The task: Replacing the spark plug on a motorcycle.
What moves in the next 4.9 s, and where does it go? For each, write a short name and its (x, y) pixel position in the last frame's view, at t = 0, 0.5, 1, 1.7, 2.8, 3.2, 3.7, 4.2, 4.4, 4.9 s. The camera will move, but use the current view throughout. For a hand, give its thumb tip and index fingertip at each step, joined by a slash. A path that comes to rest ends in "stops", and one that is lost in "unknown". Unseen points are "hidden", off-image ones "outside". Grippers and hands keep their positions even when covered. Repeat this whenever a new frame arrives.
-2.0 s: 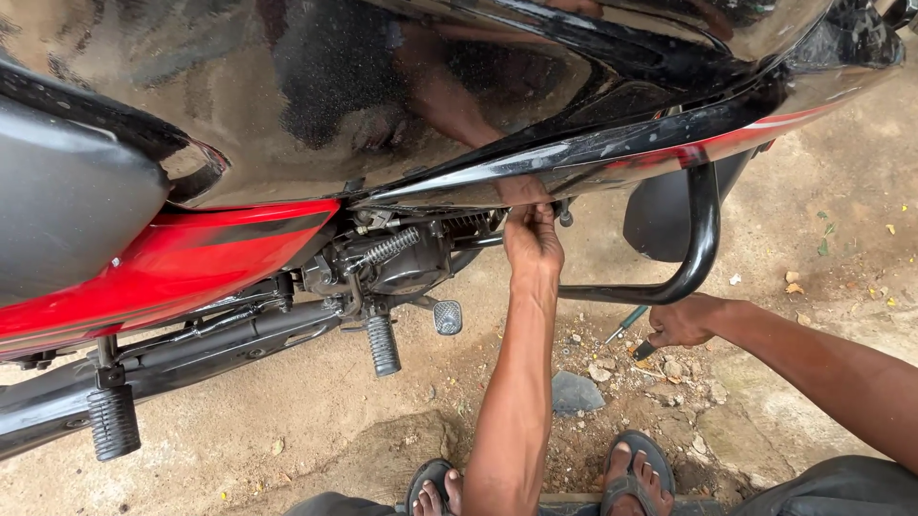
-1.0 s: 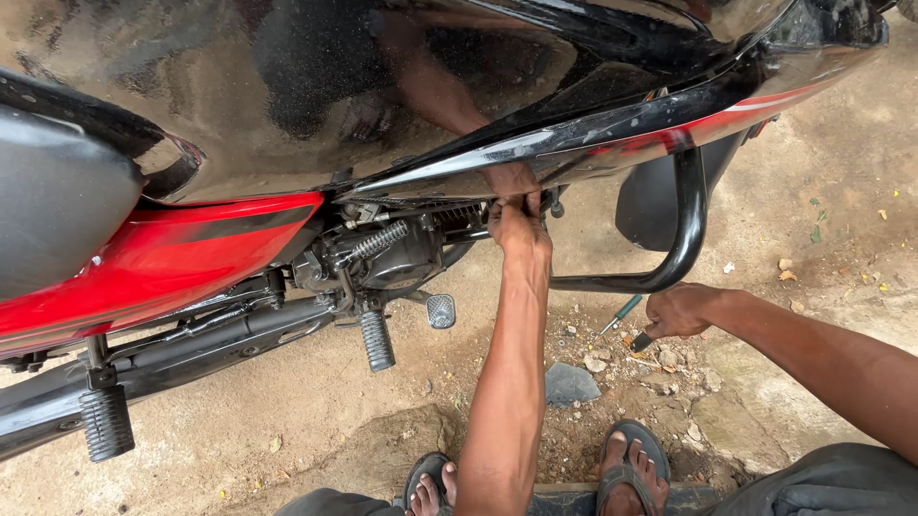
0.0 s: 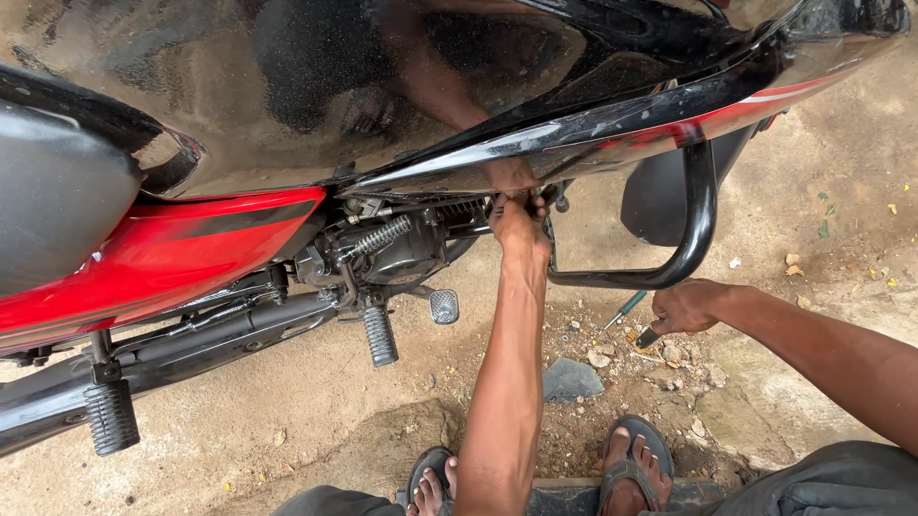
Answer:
spark plug: hidden hidden hidden (578, 264) (608, 307) (611, 312) (617, 320) (616, 318) (614, 317) (609, 293)
left hand: (520, 191)/(523, 186) (523, 190)/(523, 185) (524, 190)/(526, 181) (580, 273)/(593, 273) (608, 316)/(629, 302) (611, 323)/(629, 303) (612, 328)/(624, 307) (610, 328)/(614, 306) (607, 330)/(611, 306) (606, 335)/(603, 309)
right hand: (652, 330)/(685, 326) (650, 331)/(683, 327) (651, 331)/(683, 327) (640, 333)/(667, 328) (632, 333)/(635, 315) (633, 335)/(650, 321) (635, 335)/(662, 330) (633, 336)/(655, 325) (632, 333)/(652, 324) (632, 333)/(661, 331)

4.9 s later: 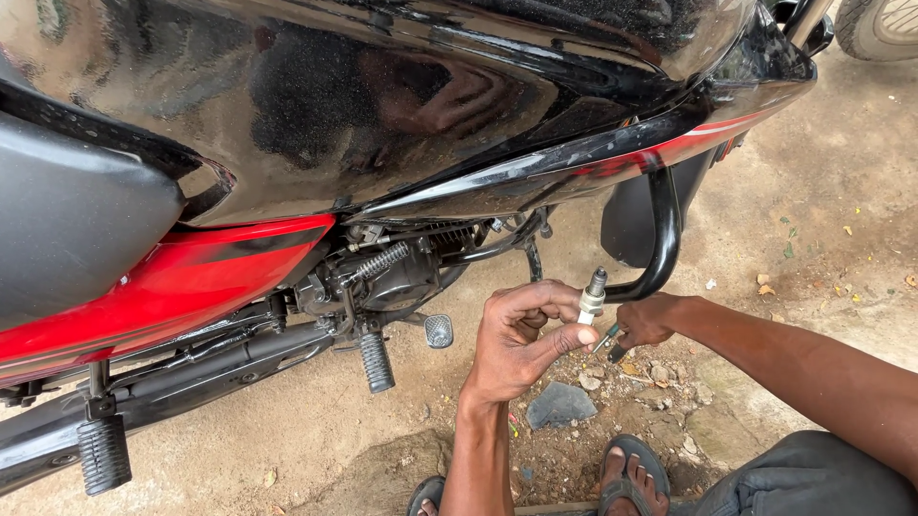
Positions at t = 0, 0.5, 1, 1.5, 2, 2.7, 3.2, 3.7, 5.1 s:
spark plug: (592, 297) (588, 296) (578, 298) (537, 324) (505, 289) (498, 249) (531, 243) (534, 249) (533, 255)
tubular metal spark plug socket wrench: (617, 353) (618, 352) (615, 345) outside hidden hidden (675, 500) stops
left hand: (591, 335)/(588, 311) (590, 336)/(586, 316) (578, 332)/(589, 318) (543, 340)/(551, 326) (519, 301)/(513, 292) (503, 253)/(503, 238) (542, 260)/(533, 247) (549, 262)/(533, 243) (548, 271)/(534, 249)
right hand: (619, 348)/(646, 344) (620, 348)/(646, 343) (616, 343)/(635, 333) outside outside (497, 310)/(487, 315) (556, 259)/(536, 252) (526, 264)/(534, 254) (526, 271)/(533, 256)

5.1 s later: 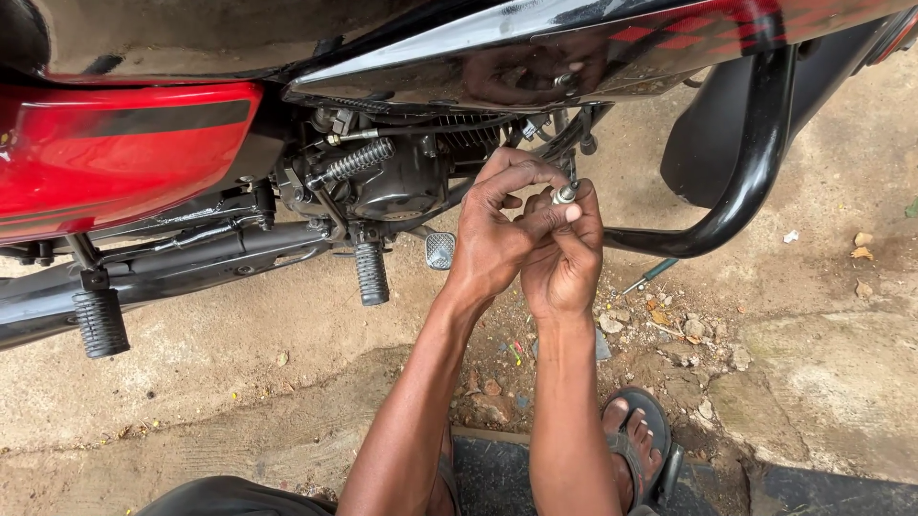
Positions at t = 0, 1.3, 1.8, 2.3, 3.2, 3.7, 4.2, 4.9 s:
spark plug: (565, 192) (532, 111) (542, 108) (539, 112) (536, 124) hidden hidden (544, 127)
left hand: (579, 216)/(567, 184) (410, 396)/(447, 367) (431, 393)/(465, 359) (437, 386)/(467, 354) (445, 365)/(459, 336) (444, 361)/(454, 333) (441, 354)/(451, 328) (524, 161)/(522, 175)
right hand: (554, 211)/(566, 192) (523, 118)/(530, 104) (536, 120)/(545, 104) (541, 119)/(542, 114) (549, 113)/(542, 116) (542, 112)/(536, 116) (541, 113)/(534, 129) (535, 170)/(525, 172)

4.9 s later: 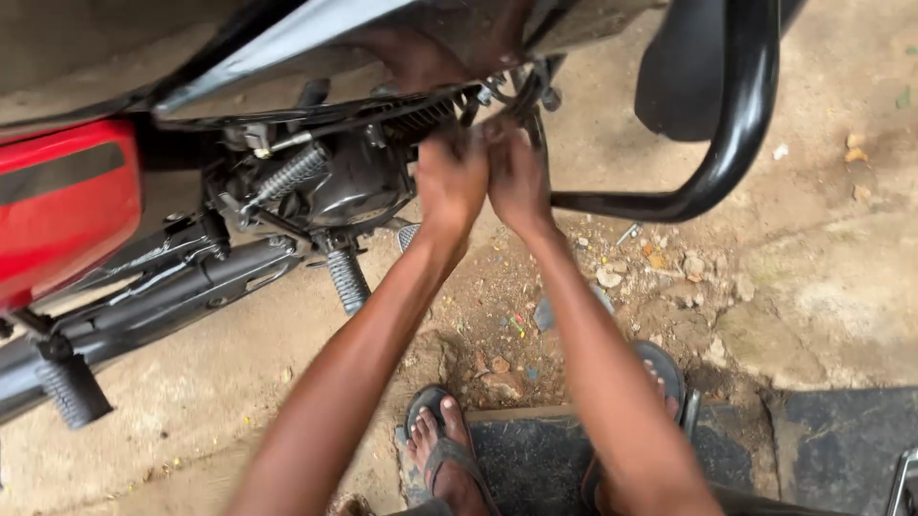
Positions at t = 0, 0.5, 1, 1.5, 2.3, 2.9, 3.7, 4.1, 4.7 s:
tubular metal spark plug socket wrench: (690, 416) (690, 416) (701, 422) (581, 323) (517, 174) (528, 125) (517, 119) (517, 110) (516, 108)
left hand: (476, 138)/(478, 154) (482, 75)/(502, 68) (493, 76)/(505, 65) (506, 83)/(521, 75) (491, 135)/(492, 134) (516, 96)/(518, 97) stops
right hand: (492, 143)/(482, 148) (713, 379)/(717, 373) (702, 410)/(706, 401) (609, 326)/(593, 308) (536, 201)/(532, 175) (552, 134)/(563, 115) (539, 132)/(555, 117) (548, 112)/(554, 115) (546, 105)/(536, 115)

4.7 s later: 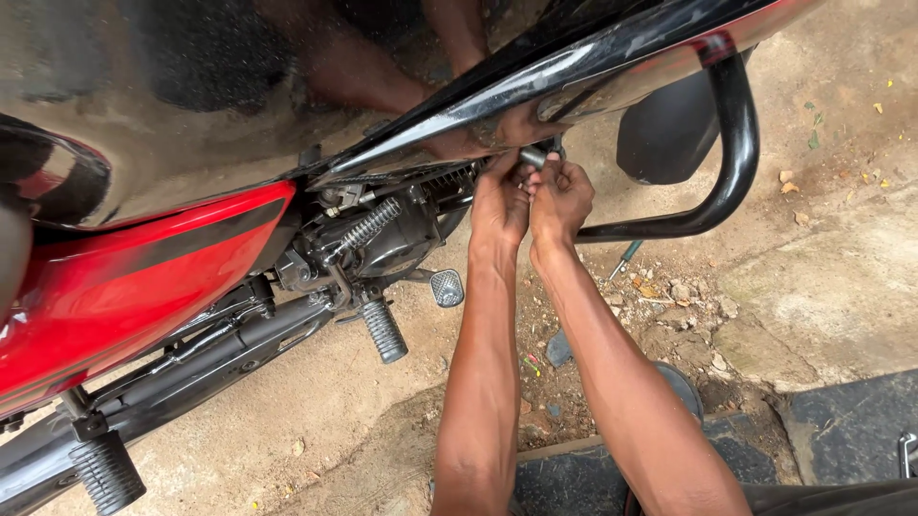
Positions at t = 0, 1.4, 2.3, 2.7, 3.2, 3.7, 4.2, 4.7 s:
right hand: (547, 157)/(538, 166) (543, 166)/(535, 170) (544, 166)/(540, 167) (549, 162)/(542, 166) (547, 163)/(542, 167) (549, 179)/(544, 170) (611, 293)/(614, 294) (639, 258)/(632, 260)

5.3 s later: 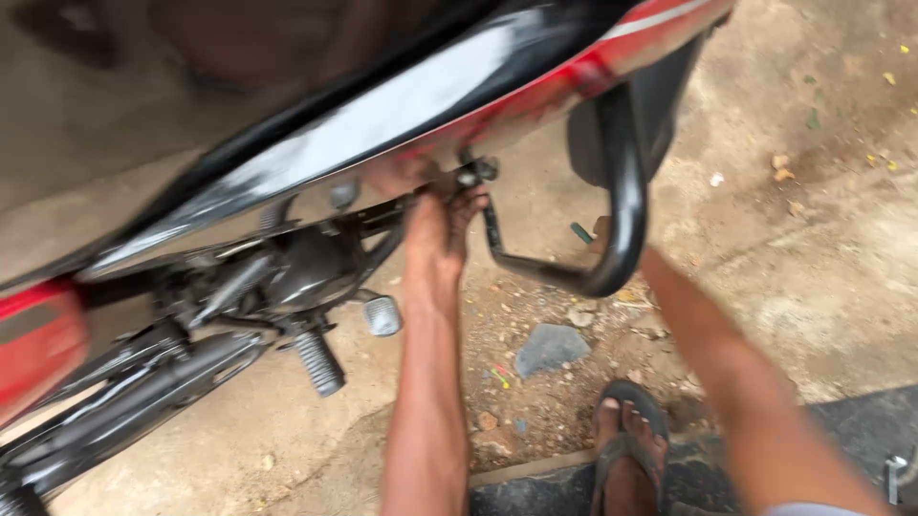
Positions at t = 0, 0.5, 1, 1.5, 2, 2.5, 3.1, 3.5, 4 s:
green-handled screwdriver: (585, 236) (606, 303) (547, 345) (544, 359) (558, 341) (556, 335) (571, 321) (587, 315) (583, 317)
right hand: (588, 242)/(593, 248) (621, 346)/(618, 317) (534, 384)/(531, 374) (546, 393)/(520, 349) (559, 377)/(557, 360) (538, 361)/(557, 355) (568, 345)/(574, 333) (603, 335)/(595, 325) (598, 340)/(586, 325)

